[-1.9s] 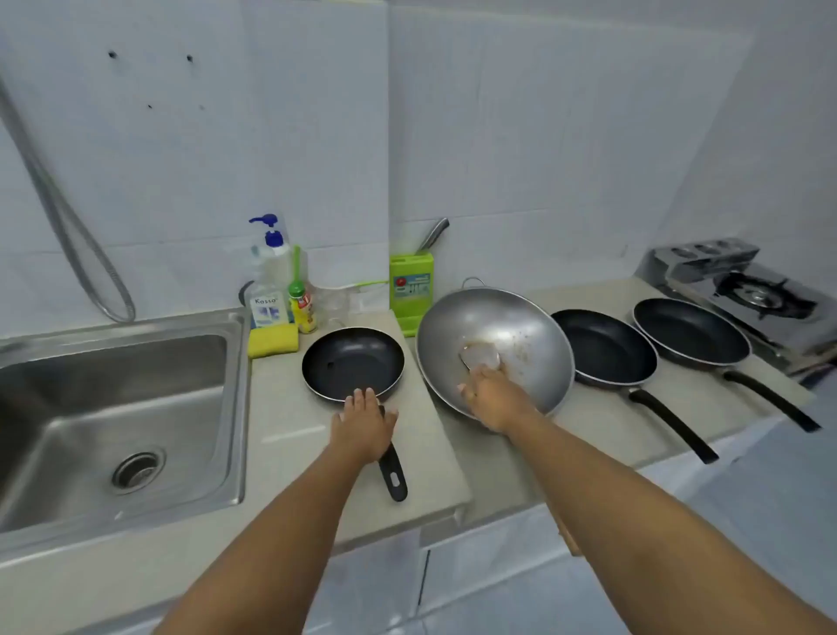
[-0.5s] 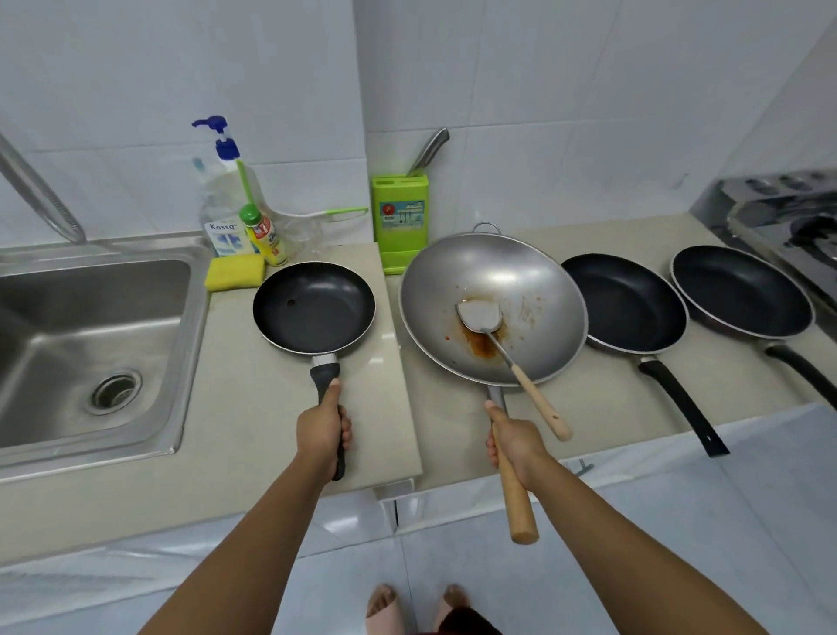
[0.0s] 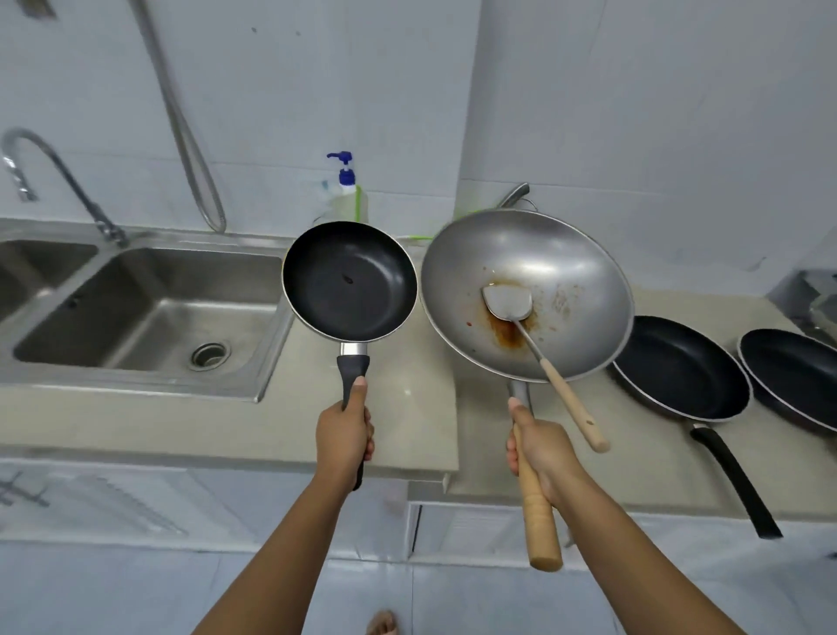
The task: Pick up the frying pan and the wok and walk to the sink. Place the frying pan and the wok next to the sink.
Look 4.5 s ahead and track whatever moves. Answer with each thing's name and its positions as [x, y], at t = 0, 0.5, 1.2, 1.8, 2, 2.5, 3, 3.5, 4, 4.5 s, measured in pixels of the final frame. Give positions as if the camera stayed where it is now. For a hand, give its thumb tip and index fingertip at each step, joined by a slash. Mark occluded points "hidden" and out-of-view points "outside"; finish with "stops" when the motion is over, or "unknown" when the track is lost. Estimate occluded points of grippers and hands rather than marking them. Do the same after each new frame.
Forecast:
small black frying pan: [349, 283] [143, 389] outside outside outside outside outside outside outside outside
steel wok with wooden handle and spatula: [526, 296] [372, 330] outside outside outside outside outside outside outside outside
left hand: [362, 381]/[367, 418] [215, 535]/[245, 580] outside outside outside outside outside outside outside outside
right hand: [514, 399]/[509, 437] [410, 451]/[419, 488] outside/[13, 630] outside outside outside outside outside outside outside

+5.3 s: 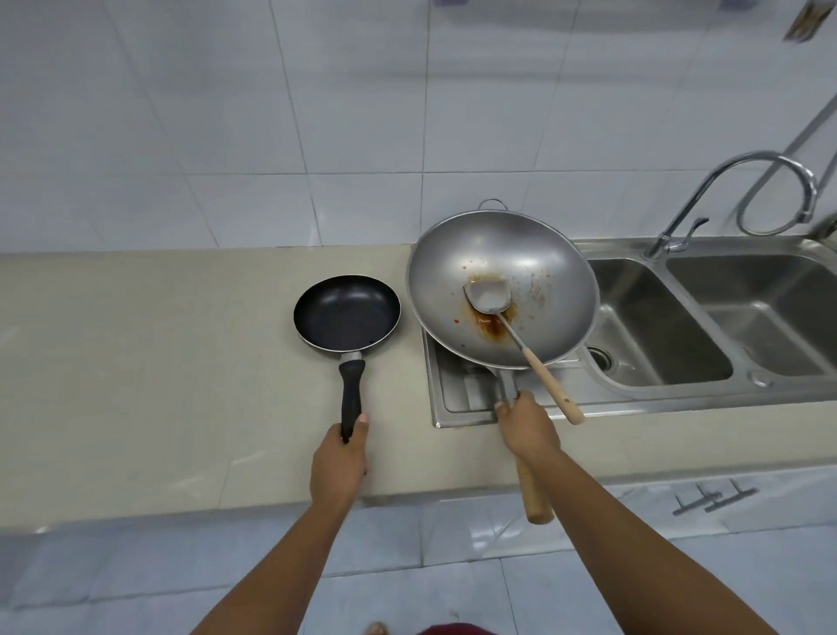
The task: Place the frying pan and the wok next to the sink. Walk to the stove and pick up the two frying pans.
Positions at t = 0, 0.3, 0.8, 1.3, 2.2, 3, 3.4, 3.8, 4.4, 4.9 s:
small black frying pan: [347, 316] [366, 321] stops
left hand: [361, 415]/[362, 446] [372, 442]/[346, 433] [576, 373]/[557, 334] [718, 420]/[706, 386] outside outside outside outside outside outside
right hand: [502, 400]/[512, 401] [510, 414]/[511, 399] [621, 392]/[625, 374] [785, 473]/[792, 471] outside outside outside outside outside outside

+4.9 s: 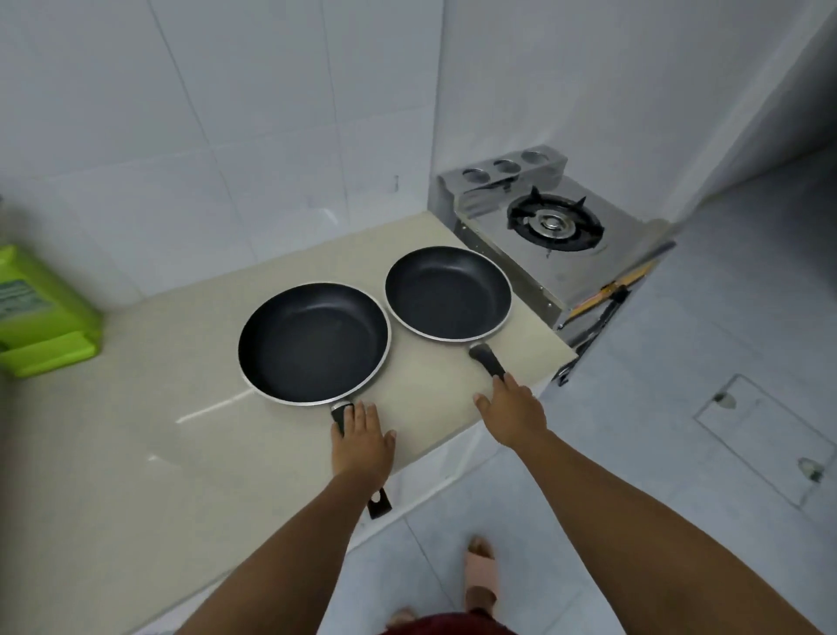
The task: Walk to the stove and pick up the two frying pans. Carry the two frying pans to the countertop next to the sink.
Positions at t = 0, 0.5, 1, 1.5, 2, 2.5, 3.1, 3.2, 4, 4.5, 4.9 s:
large black frying pan: [314, 343] [314, 343] [317, 343] [307, 355] [230, 489] outside hidden hidden hidden hidden hidden
large black frying pan: [449, 295] [451, 292] [452, 291] [452, 295] [371, 329] [156, 503] outside outside hidden hidden hidden
left hand: [388, 425]/[367, 399] [360, 440]/[333, 419] [351, 421]/[364, 445] [349, 432]/[368, 462] [328, 596]/[356, 616] outside unknown
right hand: [477, 390]/[496, 377] [483, 360]/[489, 385] [472, 367]/[489, 380] [475, 365]/[487, 388] [452, 404]/[471, 421] [323, 564]/[361, 556] outside outside unknown

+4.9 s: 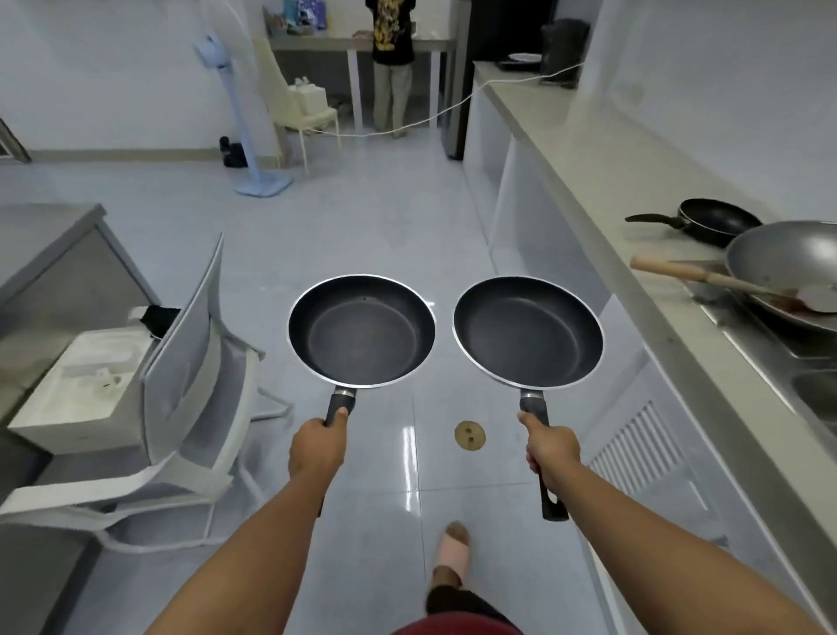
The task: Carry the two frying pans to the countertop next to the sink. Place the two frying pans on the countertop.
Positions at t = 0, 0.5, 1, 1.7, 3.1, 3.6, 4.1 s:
large black frying pan: [361, 331] [389, 214] [423, 140] [531, 107] [611, 124] stops
large black frying pan: [527, 331] [511, 208] [523, 146] [612, 122] [643, 149] stops
left hand: [341, 409]/[339, 442] [376, 267]/[375, 291] [401, 178]/[397, 196] [500, 137]/[491, 152] [576, 141]/[564, 149] stops
right hand: [520, 415]/[526, 443] [507, 269]/[512, 285] [504, 195]/[503, 208] [575, 163]/[567, 175] [604, 173]/[590, 176] [604, 172]/[602, 184] [604, 170]/[607, 182]

